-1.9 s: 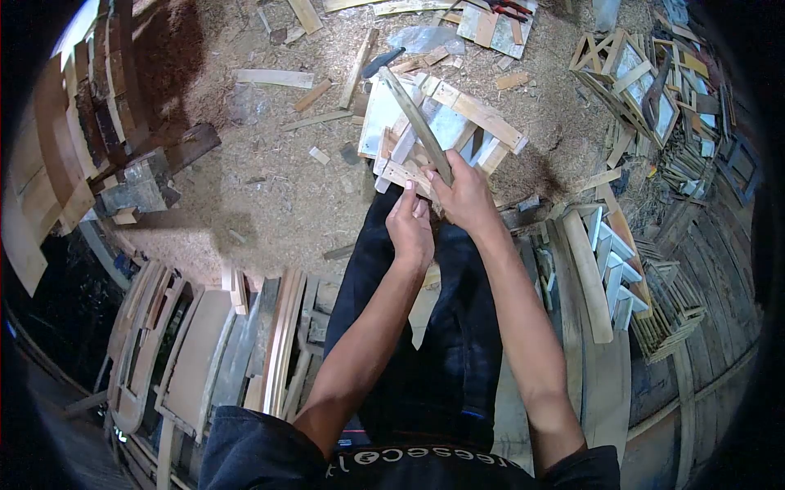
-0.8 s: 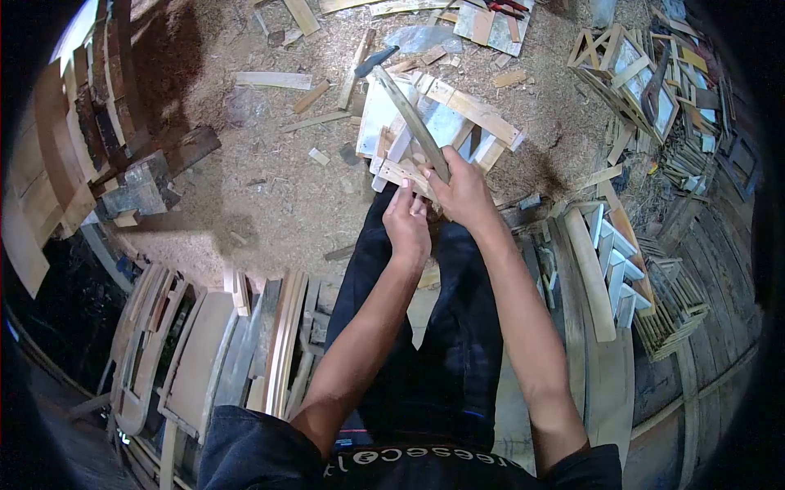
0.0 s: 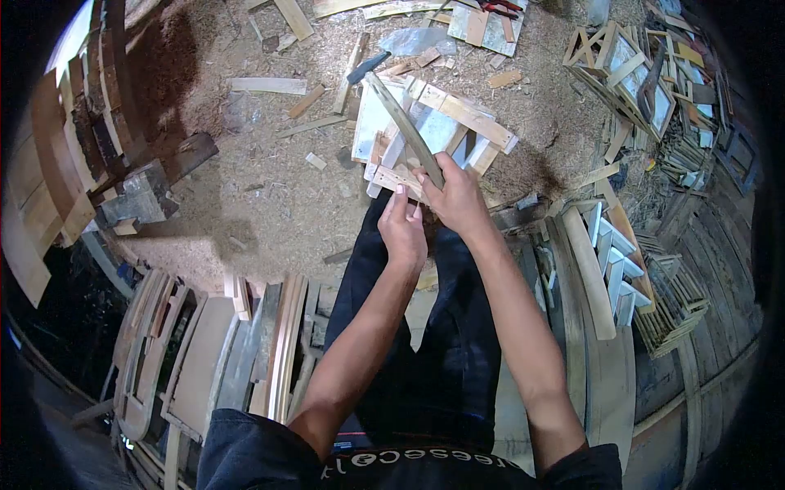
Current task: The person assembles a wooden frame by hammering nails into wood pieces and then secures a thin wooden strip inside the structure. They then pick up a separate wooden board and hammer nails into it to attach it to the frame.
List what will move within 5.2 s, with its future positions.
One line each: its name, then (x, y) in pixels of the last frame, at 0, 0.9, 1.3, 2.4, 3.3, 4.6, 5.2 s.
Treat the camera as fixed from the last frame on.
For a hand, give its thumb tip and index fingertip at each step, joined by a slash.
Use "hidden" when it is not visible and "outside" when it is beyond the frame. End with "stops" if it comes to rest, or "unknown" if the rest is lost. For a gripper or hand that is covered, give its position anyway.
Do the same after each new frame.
hammer with wooden handle: (404, 121) (404, 123) (404, 123) (405, 124) (406, 124) (406, 117) (502, 117)
left hand: (398, 187)/(405, 177) (397, 187)/(403, 176) (397, 186)/(402, 175) (399, 187)/(402, 178) (396, 184)/(408, 179) (384, 161)/(379, 142) (375, 150)/(374, 133)
right hand: (420, 175)/(431, 166) (421, 175)/(429, 165) (423, 175)/(429, 165) (424, 176)/(426, 167) (423, 177)/(427, 169) (426, 170)/(437, 159) (484, 187)/(492, 179)

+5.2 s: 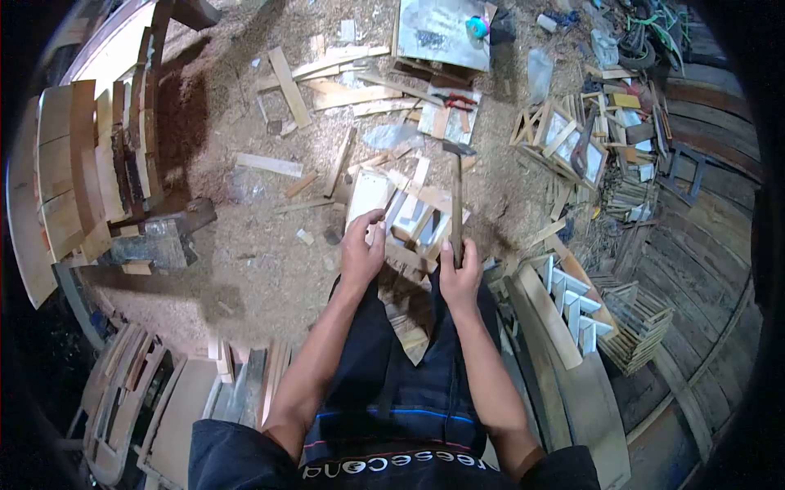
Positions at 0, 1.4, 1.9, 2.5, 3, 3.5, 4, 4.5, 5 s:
hammer with wooden handle: (457, 200) (530, 125) (476, 51) (421, 32) (417, 33) (424, 31) (428, 30) (443, 24) (516, 51)
left hand: (380, 223)/(379, 213) (504, 154)/(499, 151) (461, 81)/(454, 76) (431, 55)/(426, 43) (430, 56)/(428, 47) (433, 64)/(428, 46) (434, 63)/(427, 47) (434, 48)/(427, 45) (503, 88)/(509, 85)
right hand: (449, 242)/(453, 238) (532, 142)/(531, 145) (481, 64)/(480, 66) (431, 40)/(431, 38) (429, 41)/(433, 40) (436, 40)/(435, 36) (438, 40)/(436, 37) (441, 35)/(442, 37) (517, 79)/(514, 73)

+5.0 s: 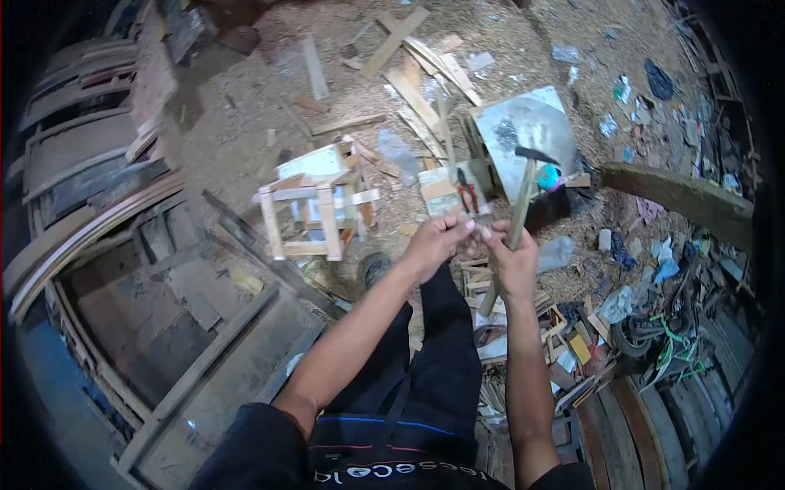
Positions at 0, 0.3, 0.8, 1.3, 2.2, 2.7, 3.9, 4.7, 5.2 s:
hammer with wooden handle: (519, 217) (423, 245) (310, 298) (350, 273) (312, 262) (294, 262) (282, 260) stops
left hand: (468, 223)/(477, 228) (381, 278)/(388, 271) (255, 249)/(259, 238) (270, 226)/(269, 222) (269, 223)/(266, 217) (270, 224)/(265, 219) (270, 221)/(250, 204) (273, 217)/(271, 212) (276, 219)/(273, 213)
right hand: (485, 233)/(493, 227) (391, 270)/(404, 263) (296, 317)/(304, 307) (332, 283)/(335, 276) (314, 280)/(314, 263) (306, 281)/(302, 262) (300, 280)/(291, 263) (303, 285)/(293, 269) (304, 287)/(293, 273)

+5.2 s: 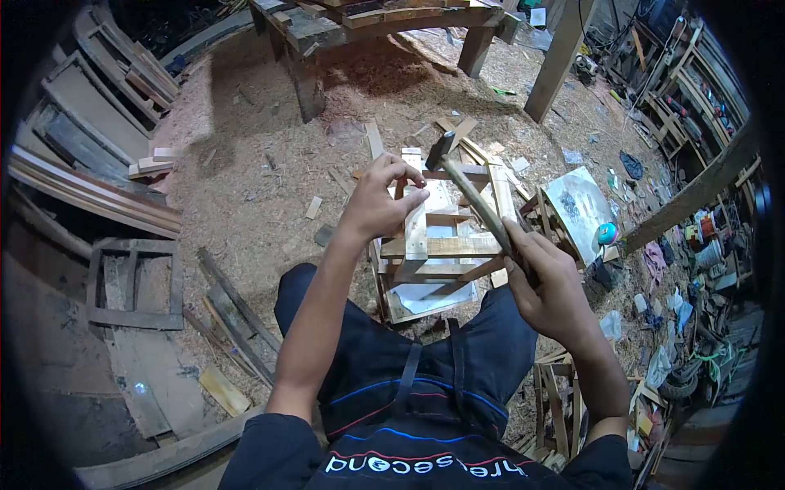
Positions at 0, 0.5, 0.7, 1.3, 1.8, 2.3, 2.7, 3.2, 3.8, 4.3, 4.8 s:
hammer with wooden handle: (481, 208) (470, 215) (472, 215) (552, 201) (523, 235) (519, 246) (513, 231) (504, 214) (528, 239) (554, 341) (490, 277)
left hand: (422, 194)/(418, 184) (423, 192)/(415, 188) (422, 192)/(416, 187) (418, 196)/(414, 189) (363, 193)/(371, 190) (385, 225)/(391, 222) (420, 229)/(420, 218) (390, 218)/(400, 206) (373, 224)/(372, 225) (387, 194)/(381, 190) (374, 185)/(374, 199)
right hand: (513, 263)/(510, 218) (506, 269)/(499, 226) (508, 268)/(500, 224) (529, 246)/(534, 240) (504, 236)/(504, 241) (502, 250)/(499, 250) (495, 234)/(489, 237) (479, 233)/(476, 239) (514, 254)/(509, 260) (540, 353)/(526, 371) (456, 274)/(440, 288)

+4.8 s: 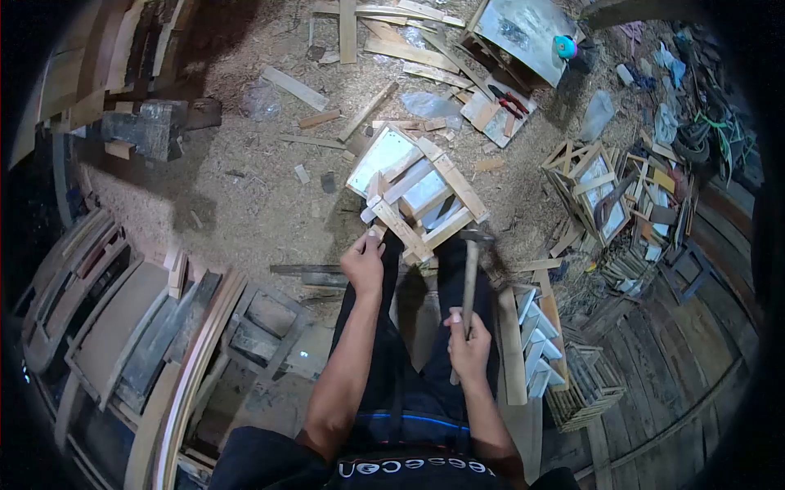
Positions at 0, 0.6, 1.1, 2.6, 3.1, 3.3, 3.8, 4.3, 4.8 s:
hammer with wooden handle: (470, 292) (451, 251) (427, 239) (433, 236) (428, 236) stops
left hand: (370, 232)/(373, 229) (382, 231)/(384, 230) (383, 228)/(385, 225) (389, 226)/(395, 224) (385, 222)/(395, 218) (383, 218)/(395, 209) (382, 218)/(393, 208) (381, 218)/(393, 207) (376, 221)/(397, 218)
right hand: (454, 315)/(451, 311) (456, 285)/(454, 266) (436, 272)/(434, 247) (444, 265)/(441, 235) (440, 272)/(440, 243) stops

